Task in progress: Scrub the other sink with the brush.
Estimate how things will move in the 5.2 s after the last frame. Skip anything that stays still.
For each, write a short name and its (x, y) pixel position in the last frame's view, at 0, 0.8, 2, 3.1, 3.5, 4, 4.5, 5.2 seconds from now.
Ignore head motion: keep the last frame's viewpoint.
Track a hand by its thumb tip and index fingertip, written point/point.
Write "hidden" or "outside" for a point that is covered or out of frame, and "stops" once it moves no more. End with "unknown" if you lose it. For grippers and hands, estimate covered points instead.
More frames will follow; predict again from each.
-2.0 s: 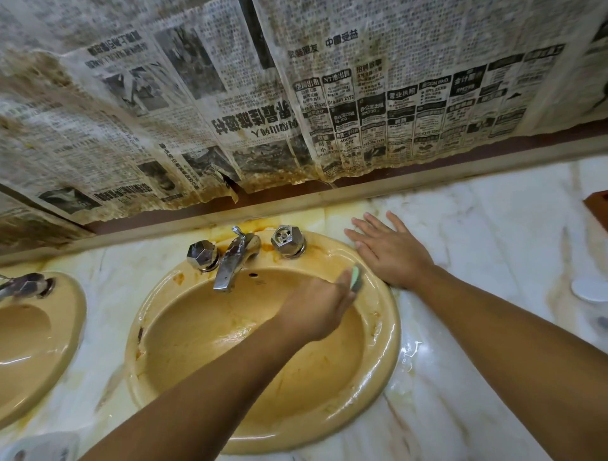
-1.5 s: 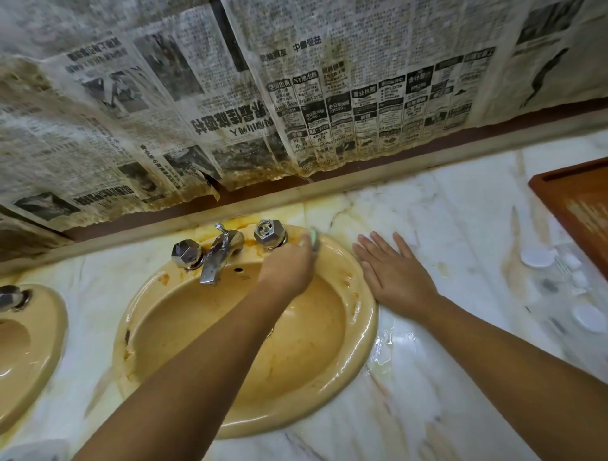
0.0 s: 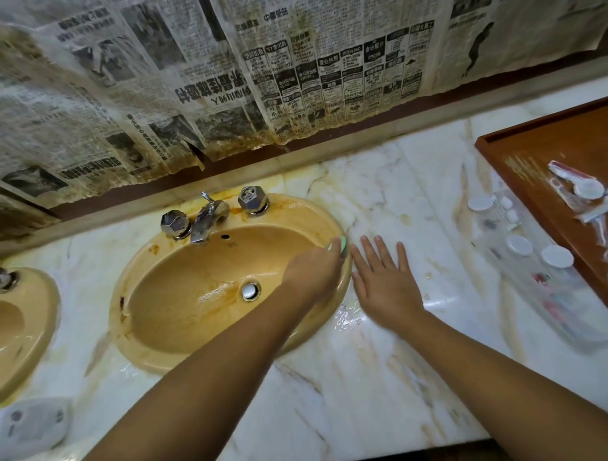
small green scrub brush: (342, 246) (353, 267) (312, 313) (318, 323) (310, 353) (278, 348) (301, 321) (248, 345)
left hand: (337, 259)/(335, 235) (343, 284)/(346, 252) (294, 334)/(309, 295) (315, 340)/(312, 302) (302, 361)/(322, 343) (245, 371)/(256, 356) (213, 401)/(213, 393) (185, 421)/(189, 392)
right hand: (357, 273)/(358, 249) (360, 294)/(358, 266) (338, 322)/(353, 290) (330, 344)/(324, 315) (304, 341)/(303, 311) (306, 356)/(274, 329) (301, 328)/(306, 311) (251, 362)/(259, 340)

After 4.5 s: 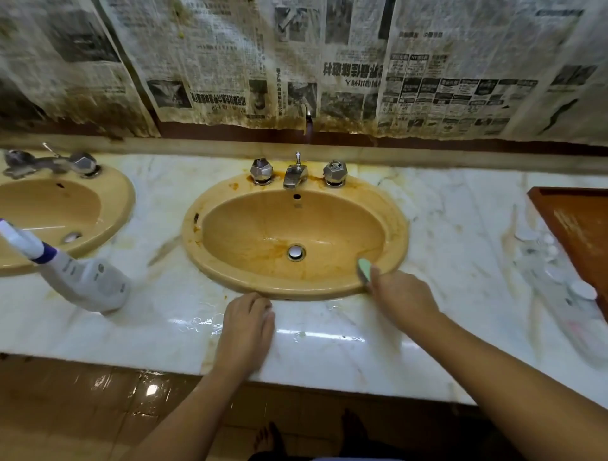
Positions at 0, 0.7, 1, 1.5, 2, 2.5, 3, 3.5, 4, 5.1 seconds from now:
small green scrub brush: (365, 271) (313, 278) (330, 278) (273, 283) (280, 279) (250, 280) (220, 263) (206, 260) (225, 280) (180, 248)
left hand: (269, 314)/(268, 309) (243, 321)/(247, 302) (228, 315)/(224, 290) (220, 305)/(202, 275) (217, 305)/(201, 275) (204, 303)/(201, 275) (186, 291)/(178, 265) (174, 284)/(175, 262) (175, 283)/(174, 261) (170, 281)/(170, 261)
right hand: (368, 274)/(369, 267) (315, 290)/(321, 278) (333, 288)/(339, 276) (274, 293)/(283, 285) (279, 290)/(287, 272) (254, 297)/(255, 270) (220, 270)/(227, 261) (211, 268)/(210, 259) (231, 291)/(230, 275) (185, 250)/(189, 247)

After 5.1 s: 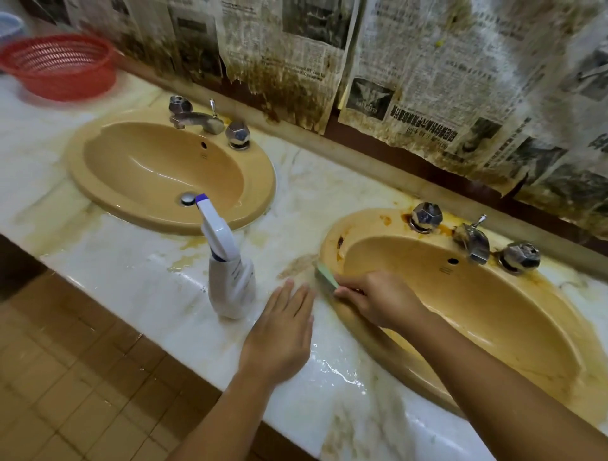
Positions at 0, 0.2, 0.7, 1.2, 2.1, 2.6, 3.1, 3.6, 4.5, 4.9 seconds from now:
small green scrub brush: (328, 278) (336, 270) (357, 262) (347, 242) (357, 228) (349, 237) (343, 246) (376, 215) (400, 211) (350, 220)
left hand: (308, 314)/(309, 287) (311, 313)/(310, 284) (317, 296)/(308, 266) (315, 264)/(310, 242) (319, 254)/(310, 239) (310, 232)/(309, 217) (316, 221)/(315, 210) (321, 207)/(316, 196) (349, 205)/(358, 190) (348, 206)/(358, 190)
right hand: (338, 286)/(334, 279) (346, 277)/(347, 274) (368, 283)/(353, 282) (368, 253)/(351, 237) (364, 236)/(359, 221) (363, 242)/(355, 228) (352, 253)/(344, 240) (381, 222)/(381, 215) (400, 217)/(408, 208) (355, 226)/(357, 219)

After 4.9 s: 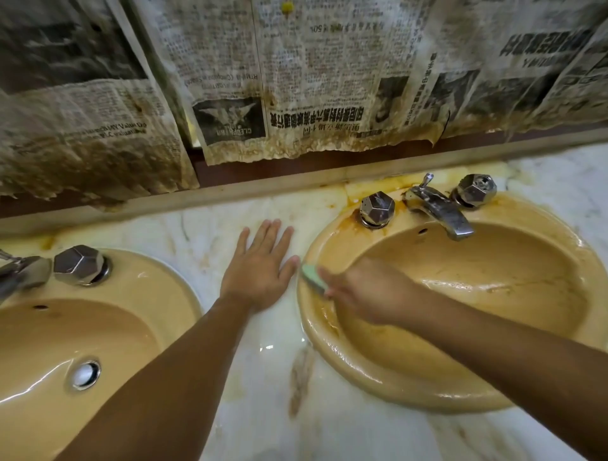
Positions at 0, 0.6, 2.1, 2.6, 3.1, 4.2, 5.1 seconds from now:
small green scrub brush: (314, 279) (336, 234) (380, 238) (391, 215) (383, 186) (390, 187) (397, 196)
left hand: (293, 254)/(287, 224) (288, 252)/(287, 225) (290, 252)/(290, 223) (304, 233)/(299, 209) (303, 229)/(300, 206) stops
right hand: (328, 288)/(318, 268) (343, 243)/(342, 224) (389, 247)/(386, 235) (405, 226)/(395, 209) (394, 193)/(383, 181) (391, 187)/(388, 193) (403, 196)/(403, 212)

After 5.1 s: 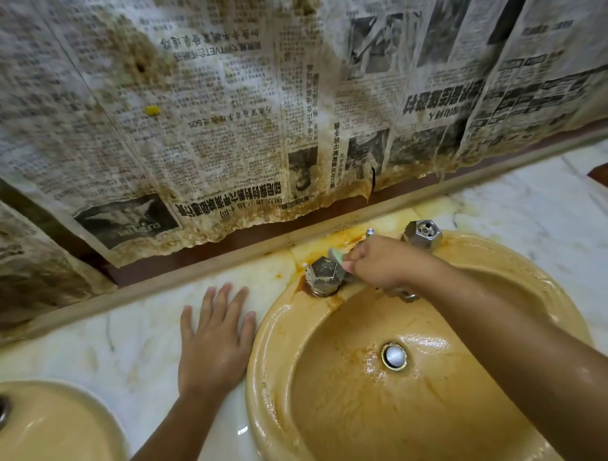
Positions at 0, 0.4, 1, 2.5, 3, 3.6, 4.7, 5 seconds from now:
small green scrub brush: (339, 260) (343, 266) (348, 291) (313, 267) (324, 253) (331, 255) (327, 281) (299, 290)
right hand: (345, 261)/(350, 276) (349, 274)/(344, 265) (344, 301)/(346, 285) (323, 282)/(319, 255) (332, 253)/(330, 262) (343, 252)/(333, 257) (333, 269)/(332, 278) (305, 295)/(301, 280)

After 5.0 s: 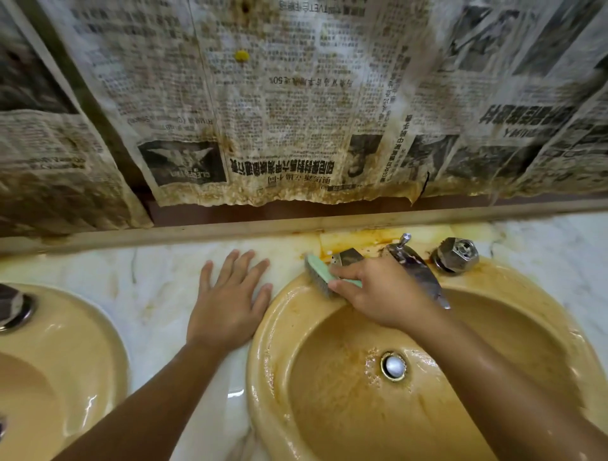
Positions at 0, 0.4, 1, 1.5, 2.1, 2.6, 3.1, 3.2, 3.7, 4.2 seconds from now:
small green scrub brush: (323, 274) (324, 257) (359, 253) (362, 291) (326, 295) (321, 285) (342, 244) (344, 241) (340, 247) (353, 243)
right hand: (329, 280)/(327, 265) (339, 272)/(331, 252) (366, 257)/(367, 253) (366, 297)/(368, 288) (328, 302)/(333, 293) (326, 296)/(331, 310) (353, 241)/(349, 242) (358, 236)/(349, 237) (359, 236)/(345, 244) (383, 234)/(357, 232)

